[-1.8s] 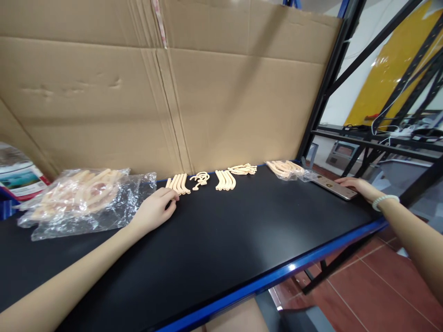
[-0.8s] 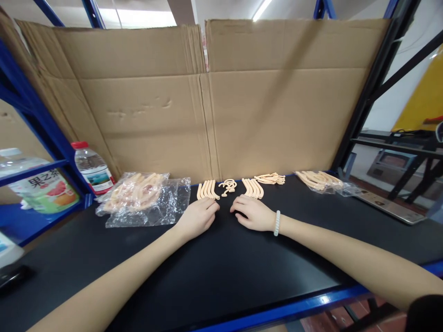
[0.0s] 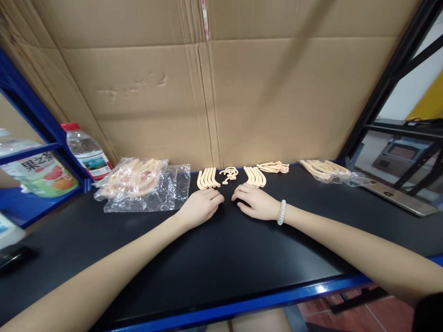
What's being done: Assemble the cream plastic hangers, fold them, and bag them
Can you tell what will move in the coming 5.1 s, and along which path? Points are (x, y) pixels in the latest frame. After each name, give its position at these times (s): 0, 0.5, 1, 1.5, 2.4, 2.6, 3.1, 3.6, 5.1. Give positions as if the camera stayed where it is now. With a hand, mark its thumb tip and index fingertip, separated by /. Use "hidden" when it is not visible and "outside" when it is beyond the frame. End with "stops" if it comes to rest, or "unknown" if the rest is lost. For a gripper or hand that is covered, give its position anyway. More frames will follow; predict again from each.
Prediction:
cream plastic hanger arm: (199, 180) (199, 180) (199, 180) (200, 180) (200, 181) (199, 181) (199, 180) (199, 180) (206, 194)
left hand: (218, 201)/(221, 204) (217, 201)/(219, 204) (209, 196)/(215, 190) (204, 191)/(205, 183) (201, 192)/(204, 191) (200, 193)/(204, 192) (201, 192)/(205, 192) (201, 192)/(206, 191) (215, 201)/(215, 204)
right hand: (239, 203)/(232, 203) (239, 203)/(232, 203) (239, 204)/(232, 204) (240, 204)/(233, 204) (239, 205)/(232, 204) (239, 205)/(232, 204) (239, 205)/(232, 204) (239, 204)/(232, 205) (240, 192)/(233, 191)

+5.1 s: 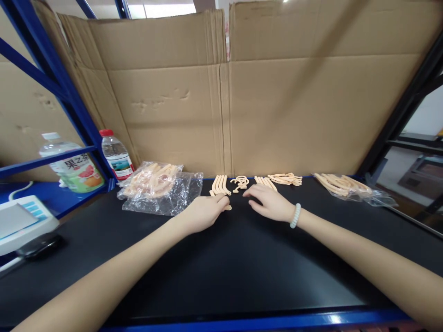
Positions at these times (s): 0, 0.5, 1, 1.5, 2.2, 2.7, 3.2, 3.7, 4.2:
cream plastic hanger arm: (219, 200) (232, 202) (227, 200) (220, 193) (227, 199) (228, 202) (225, 203) (222, 208) (224, 210)
cream plastic hanger hook: (242, 180) (242, 179) (240, 176) (250, 184) (249, 196) (254, 198) (258, 188) (257, 200) (254, 195)
left hand: (226, 208)/(226, 211) (238, 210)/(239, 216) (235, 206)/(223, 201) (232, 199)/(228, 197) (247, 215)/(236, 206) (249, 216)/(237, 207) (249, 216)/(235, 208) (248, 217)/(236, 214) (249, 218)/(240, 216)
right hand: (251, 201)/(244, 199) (241, 182)/(240, 177) (239, 182)/(238, 178) (254, 186)/(251, 187) (248, 207)/(246, 205) (250, 208)/(252, 199) (251, 204)/(256, 194) (248, 209)/(249, 209) (250, 212)/(249, 213)

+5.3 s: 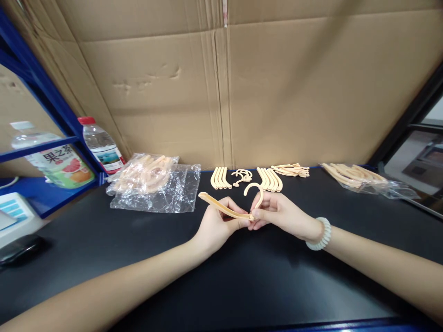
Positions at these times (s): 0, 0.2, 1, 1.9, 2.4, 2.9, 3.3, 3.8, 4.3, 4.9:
cream plastic hanger arm: (223, 208) (224, 206) (222, 198) (219, 196) (218, 198) (214, 196) (211, 195) (214, 195) (218, 199) (218, 203)
cream plastic hanger hook: (258, 192) (258, 191) (253, 188) (247, 185) (249, 184) (243, 183) (240, 182) (242, 181) (240, 189) (232, 202)
cream plastic hanger arm: (262, 178) (262, 178) (262, 178) (263, 176) (276, 166) (245, 190) (252, 198) (265, 181) (268, 179) (265, 188)
left hand: (255, 221)/(241, 216) (254, 217)/(241, 215) (253, 212)/(249, 209) (248, 205)/(245, 202) (248, 207)/(245, 205) (244, 204)/(240, 203) (241, 203)/(238, 201) (245, 204)/(240, 202) (250, 211)/(244, 207) (251, 219)/(247, 216)
right hand: (248, 213)/(255, 213) (248, 211)/(254, 213) (269, 176)/(260, 183) (264, 183)/(262, 187) (278, 170)/(278, 166) (255, 198)/(239, 191) (252, 207)/(246, 208) (264, 179)/(260, 180) (255, 199)/(258, 190) (252, 210)/(251, 208)

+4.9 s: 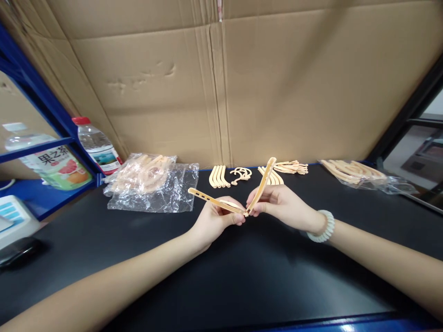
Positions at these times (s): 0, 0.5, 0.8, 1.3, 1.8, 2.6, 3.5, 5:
cream plastic hanger arm: (216, 202) (215, 202) (215, 200) (218, 196) (211, 179) (230, 208) (228, 204) (228, 202)
cream plastic hanger hook: (230, 200) (230, 201) (231, 197) (236, 186) (242, 171) (249, 192) (248, 188) (248, 187)
cream plastic hanger arm: (262, 186) (259, 193) (256, 195) (262, 182) (262, 187) (271, 205) (268, 200) (270, 200)
left hand: (249, 218)/(245, 214) (248, 217)/(243, 214) (248, 215)/(241, 212) (250, 208)/(246, 205) (215, 179)/(216, 176) (218, 210)/(212, 210) (215, 205)/(212, 203) (210, 202)/(211, 204)
right hand: (250, 208)/(249, 206) (249, 215)/(248, 212) (245, 214)/(246, 212) (246, 204)/(250, 199) (281, 192)/(281, 187) (287, 206)/(288, 206) (284, 202)/(289, 200) (289, 200)/(293, 200)

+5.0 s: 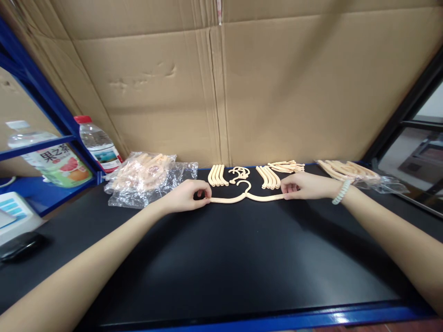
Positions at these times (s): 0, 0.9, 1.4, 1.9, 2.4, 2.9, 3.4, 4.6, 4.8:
cream plastic hanger arm: (210, 175) (210, 175) (210, 175) (208, 175) (207, 174) (208, 174) (198, 173) (213, 180) (217, 191)
cream plastic hanger hook: (241, 172) (241, 172) (241, 172) (241, 172) (239, 171) (241, 156) (225, 159) (264, 188) (259, 192)
left hand: (208, 200)/(209, 202) (206, 190)/(206, 193) (207, 185)/(214, 183) (208, 186)/(214, 185) (210, 186)/(214, 188) (211, 185)/(214, 190) (208, 176)/(215, 179) (237, 197)/(234, 192) (244, 206)/(238, 200)
right hand: (284, 198)/(288, 199) (296, 196)/(294, 197) (290, 178)/(287, 180) (252, 180)/(245, 177) (243, 177)/(240, 178) (234, 157)/(234, 153) (220, 170)/(218, 163) (255, 193)/(255, 192) (251, 200)/(252, 202)

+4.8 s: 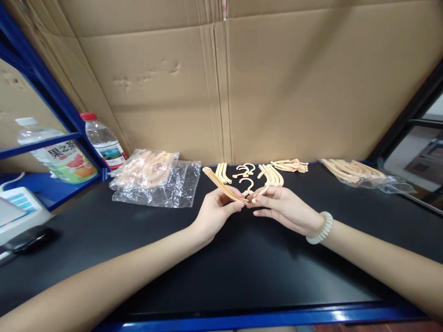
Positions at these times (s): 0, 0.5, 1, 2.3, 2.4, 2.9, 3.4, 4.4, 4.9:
cream plastic hanger arm: (223, 187) (228, 200) (226, 201) (228, 194) stops
cream plastic hanger hook: (263, 190) (260, 185) (260, 186) (255, 186) (253, 185) (249, 183) (248, 180) (236, 194) (240, 193)
cream plastic hanger arm: (267, 174) (267, 174) (267, 174) (267, 174) (267, 174) (266, 172) (262, 165) (264, 184) (264, 186)
left hand: (248, 204)/(241, 198) (253, 210)/(249, 207) (256, 214)/(249, 211) (256, 210)/(246, 206) (254, 207)/(244, 204) (252, 204)/(242, 201) (252, 205)/(243, 199) (254, 213)/(244, 205) (255, 212)/(244, 206)
right hand: (255, 197)/(255, 200) (255, 206)/(254, 205) (252, 207)/(255, 208) (251, 201)/(250, 200) (264, 181)/(257, 184) (266, 181)/(264, 185) (283, 164)/(275, 168) (256, 199)/(250, 191) (254, 205)/(253, 204)

